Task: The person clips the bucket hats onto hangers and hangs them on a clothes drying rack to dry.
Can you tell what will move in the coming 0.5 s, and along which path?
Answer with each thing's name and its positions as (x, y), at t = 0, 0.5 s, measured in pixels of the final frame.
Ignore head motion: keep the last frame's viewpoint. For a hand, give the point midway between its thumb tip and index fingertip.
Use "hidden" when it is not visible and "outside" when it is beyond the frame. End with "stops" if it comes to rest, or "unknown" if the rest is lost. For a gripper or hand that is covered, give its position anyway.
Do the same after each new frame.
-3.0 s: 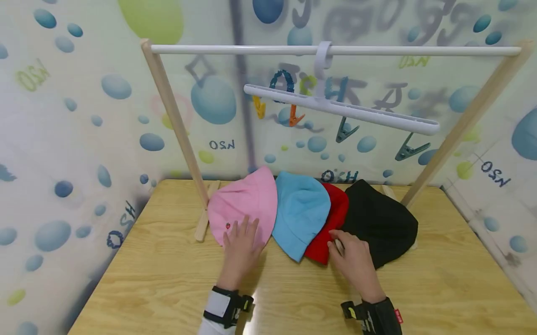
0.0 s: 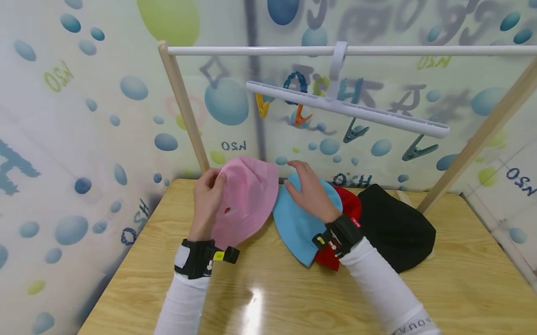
right hand: (282, 172) (270, 128)

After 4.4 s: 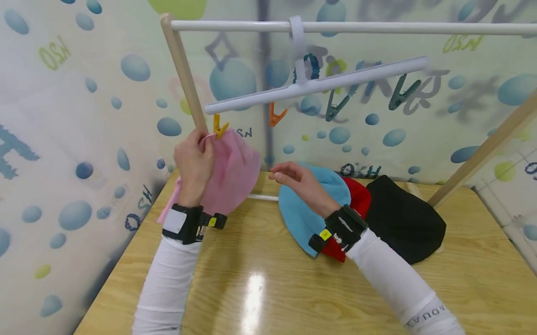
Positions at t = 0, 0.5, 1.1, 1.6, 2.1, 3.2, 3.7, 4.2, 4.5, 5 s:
pink bucket hat: (229, 173) (229, 177) (231, 177) (239, 184) (246, 193) stops
light blue bucket hat: (304, 213) (304, 213) (304, 213) (304, 213) (304, 213) (304, 213) (304, 213) (304, 213) (340, 206) (335, 203)
left hand: (208, 133) (207, 143) (209, 140) (218, 140) (242, 146) (292, 171) (300, 178) (322, 194) (332, 207) (342, 205)
right hand: (269, 173) (285, 188) (296, 189) (314, 181) (333, 176) (370, 176) (386, 175) (395, 179) (396, 183) (391, 188)

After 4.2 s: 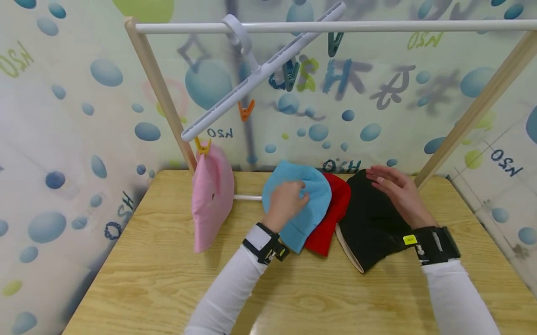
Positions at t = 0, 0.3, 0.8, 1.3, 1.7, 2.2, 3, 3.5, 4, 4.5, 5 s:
light blue bucket hat: (299, 199) (298, 199) (297, 198) (295, 197) (291, 195) (280, 193) (259, 191) (265, 174) (258, 181) (257, 184) (254, 184)
left hand: (302, 191) (313, 204) (323, 201) (319, 203) (311, 202) (296, 202) (274, 185) (261, 174) (251, 165) (247, 166) (246, 169)
right hand: (370, 173) (371, 176) (367, 182) (364, 184) (360, 187) (355, 191) (347, 193) (338, 189) (326, 186) (302, 163) (271, 122)

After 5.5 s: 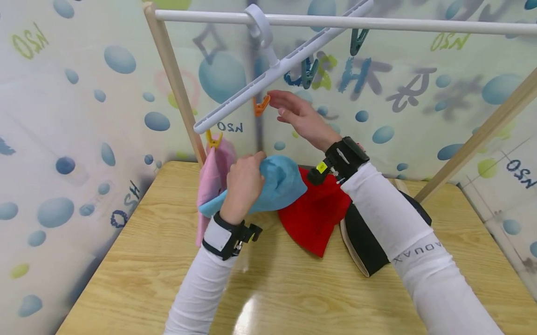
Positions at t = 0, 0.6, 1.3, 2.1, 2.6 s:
light blue bucket hat: (273, 184) (271, 184) (270, 180) (270, 166) (269, 157)
white plastic clip hanger: (280, 68) (287, 73) (293, 74) stops
left hand: (257, 163) (251, 165) (250, 157) (250, 136) (245, 131)

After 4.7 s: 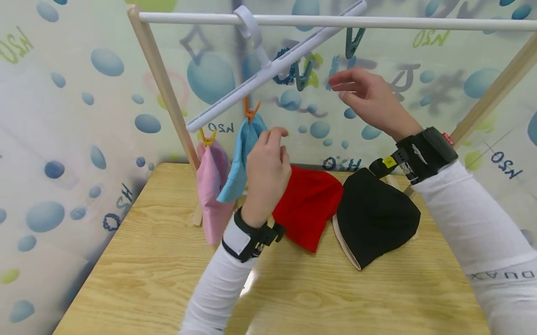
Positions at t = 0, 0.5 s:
left hand: (280, 140) (307, 169)
right hand: (332, 87) (337, 103)

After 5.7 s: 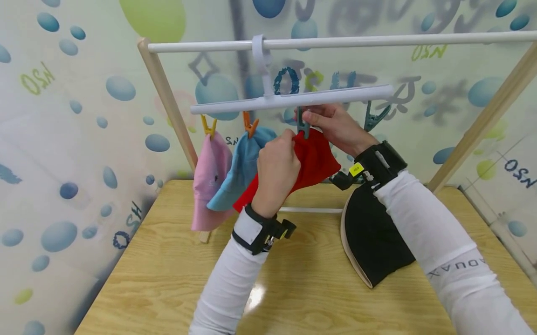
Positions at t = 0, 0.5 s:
right hand: (296, 112) (308, 109)

